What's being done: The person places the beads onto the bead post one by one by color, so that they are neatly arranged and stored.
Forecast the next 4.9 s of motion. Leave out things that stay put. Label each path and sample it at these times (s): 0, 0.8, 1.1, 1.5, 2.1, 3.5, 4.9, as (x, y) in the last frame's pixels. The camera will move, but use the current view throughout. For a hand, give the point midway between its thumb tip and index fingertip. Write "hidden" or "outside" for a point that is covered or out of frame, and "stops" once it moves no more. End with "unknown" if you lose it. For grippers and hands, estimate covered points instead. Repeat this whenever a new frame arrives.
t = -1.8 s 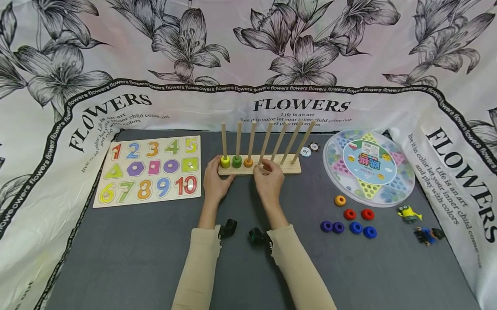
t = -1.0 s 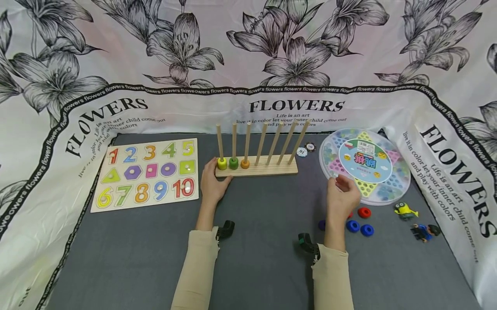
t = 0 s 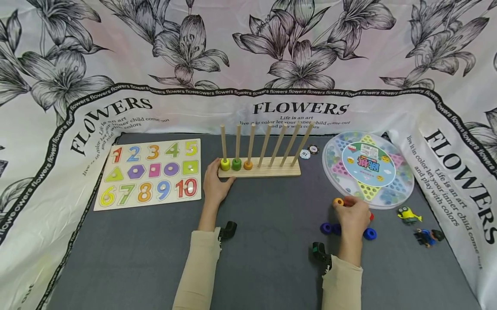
orange bead: (339, 203) (307, 164) (275, 134) (254, 122) (249, 153) (249, 161) (249, 161)
right hand: (343, 201) (309, 163) (279, 134) (258, 121) (253, 150) (281, 173) (327, 226)

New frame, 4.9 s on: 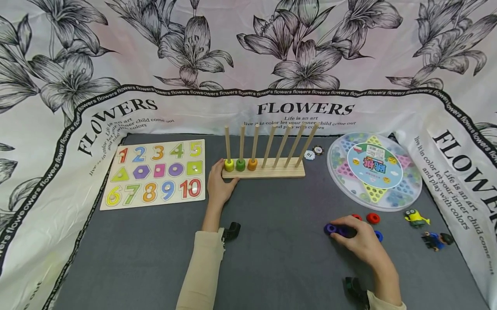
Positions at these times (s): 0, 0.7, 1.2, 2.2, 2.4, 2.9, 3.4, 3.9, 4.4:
purple bead: (331, 229) (301, 170) (276, 134) (275, 120) (274, 123) (270, 137) (264, 159) (263, 166) (263, 166)
right hand: (332, 228) (303, 171) (279, 136) (278, 121) (278, 124) (274, 138) (268, 160) (271, 170) (300, 188)

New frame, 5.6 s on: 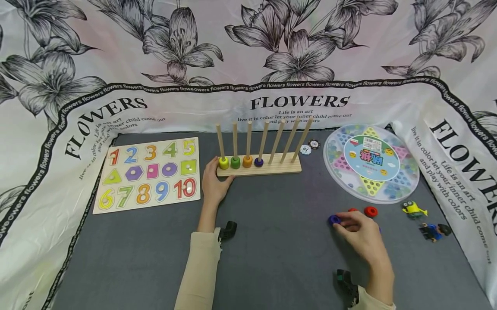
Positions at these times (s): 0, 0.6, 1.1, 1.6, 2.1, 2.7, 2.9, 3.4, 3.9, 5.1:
purple bead: (335, 220) (288, 153) (267, 120) (265, 125) (261, 151) (260, 158) stops
red bead: (353, 211) (353, 211) (353, 211) (353, 211) (353, 211) (353, 211) (353, 211) (353, 211) (353, 213) (286, 120)
right hand: (337, 219) (292, 154) (270, 121) (269, 127) (265, 151) (276, 161) (299, 169) (359, 204) (357, 214) (290, 121)

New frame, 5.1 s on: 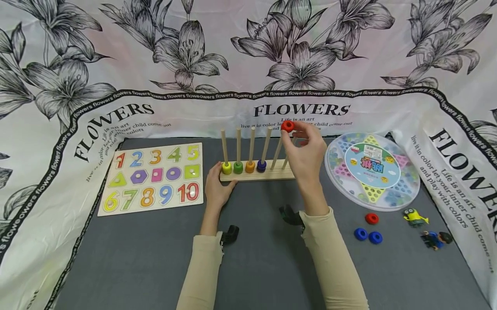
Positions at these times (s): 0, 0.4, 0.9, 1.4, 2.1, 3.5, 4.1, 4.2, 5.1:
red bead: (288, 126) (284, 132) (277, 154) (274, 167) stops
red bead: (372, 219) (372, 219) (372, 219) (372, 219) (372, 219) (377, 218) (340, 172) (330, 163) (285, 128)
right hand: (292, 127) (287, 133) (279, 155) (276, 167) (336, 185) (381, 217) (344, 171) (335, 163) (289, 128)

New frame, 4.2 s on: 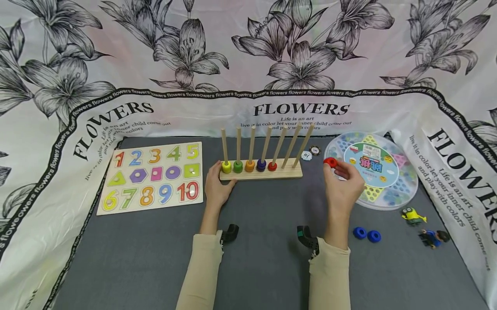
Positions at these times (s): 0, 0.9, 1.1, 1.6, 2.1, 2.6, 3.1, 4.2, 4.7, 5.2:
red bead: (330, 163) (285, 127) (283, 134) (274, 162) stops
blue bead: (374, 236) (374, 236) (374, 236) (374, 236) (374, 236) (374, 236) (374, 236) (362, 228) (335, 184) (305, 129)
right hand: (335, 162) (289, 127) (286, 135) (277, 161) (292, 168) (347, 197) (387, 239) (364, 227) (336, 183) (308, 130)

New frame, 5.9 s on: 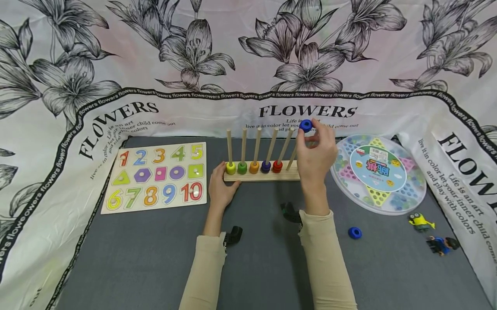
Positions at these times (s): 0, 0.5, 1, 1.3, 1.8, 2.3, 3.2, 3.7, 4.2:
blue bead: (306, 126) (303, 133) (293, 156) (290, 164) stops
blue bead: (355, 232) (355, 232) (355, 232) (355, 232) (355, 232) (355, 232) (350, 220) (324, 156) (309, 127)
right hand: (309, 125) (307, 134) (298, 156) (293, 164) (300, 169) (342, 196) (351, 215) (327, 152) (314, 124)

